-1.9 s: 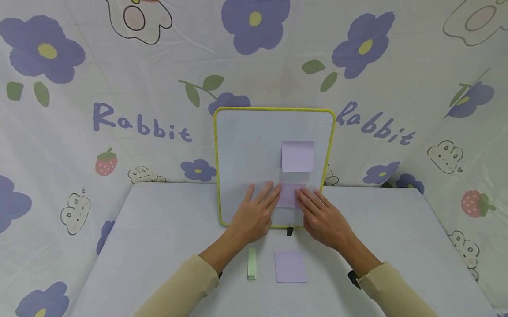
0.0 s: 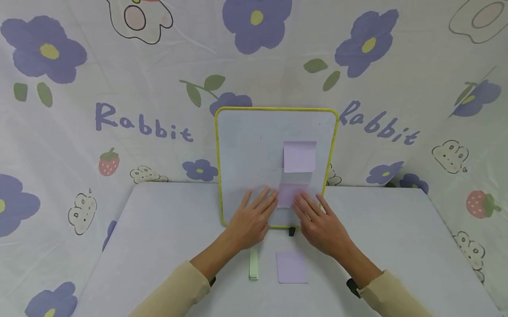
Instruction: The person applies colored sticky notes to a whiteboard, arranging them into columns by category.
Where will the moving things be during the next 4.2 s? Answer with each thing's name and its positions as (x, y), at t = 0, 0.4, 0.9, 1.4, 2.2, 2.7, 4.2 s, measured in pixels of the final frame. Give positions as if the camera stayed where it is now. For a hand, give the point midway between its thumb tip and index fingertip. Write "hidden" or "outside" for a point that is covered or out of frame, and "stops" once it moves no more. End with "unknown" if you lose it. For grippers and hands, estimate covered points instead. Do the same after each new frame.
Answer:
left hand: (275, 205) (257, 224) (245, 250) (249, 256) (248, 258) (249, 259) (249, 263)
right hand: (298, 207) (283, 231) (265, 252) (259, 259) (259, 260) (257, 258) (258, 253)

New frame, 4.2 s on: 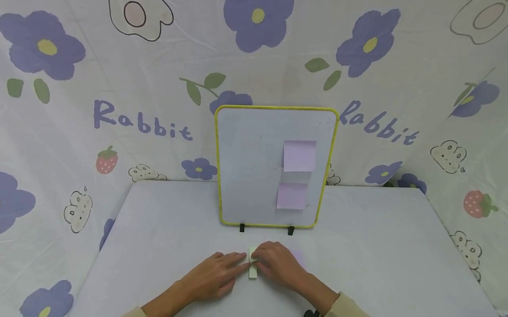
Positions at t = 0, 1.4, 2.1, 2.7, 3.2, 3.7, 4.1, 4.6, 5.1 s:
light green sticky note strip: (252, 255) (254, 247) (253, 227) (258, 191) (260, 160) (260, 148) stops
left hand: (249, 262) (250, 263) (251, 259) (252, 258) (252, 258) (252, 259) (252, 258) (247, 208) (253, 159)
right hand: (258, 252) (259, 237) (261, 224) (265, 195) (267, 169) (267, 157) stops

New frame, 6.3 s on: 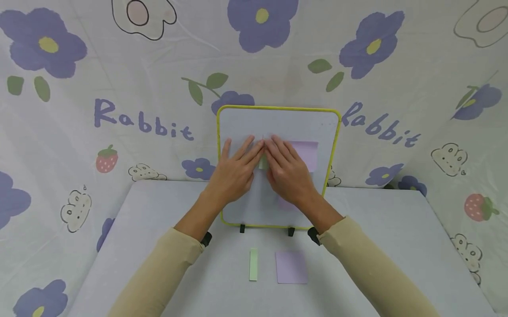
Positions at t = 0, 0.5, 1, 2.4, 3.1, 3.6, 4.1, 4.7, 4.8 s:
left hand: (263, 159) (263, 160) (262, 166) (250, 200) (249, 238) (249, 248) stops
right hand: (271, 157) (272, 159) (271, 163) (267, 217) (262, 252) (259, 260) (258, 260) (257, 256) (257, 255)

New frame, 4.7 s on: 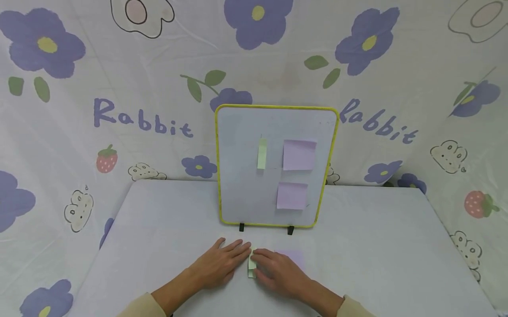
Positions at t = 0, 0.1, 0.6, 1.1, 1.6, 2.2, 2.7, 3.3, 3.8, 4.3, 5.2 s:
light green sticky note strip: (252, 262) (252, 261) (251, 259) (252, 260) (252, 260) (255, 258) (257, 249) (259, 212) (259, 191) stops
left hand: (249, 249) (249, 250) (249, 249) (250, 249) (250, 249) (249, 249) (253, 252) (252, 253) (252, 253) (253, 252) (253, 235)
right hand: (256, 254) (256, 253) (255, 247) (257, 250) (257, 253) (258, 256) (262, 245) (265, 215) (264, 198) stops

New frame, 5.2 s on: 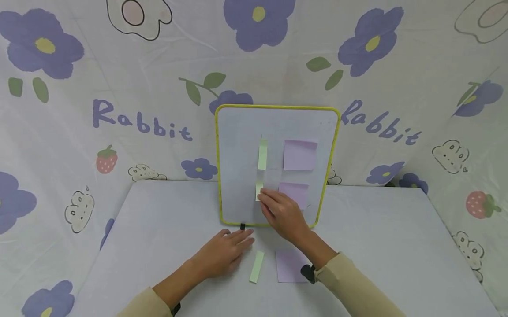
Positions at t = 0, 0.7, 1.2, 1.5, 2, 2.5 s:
left hand: (253, 237) (254, 197) stops

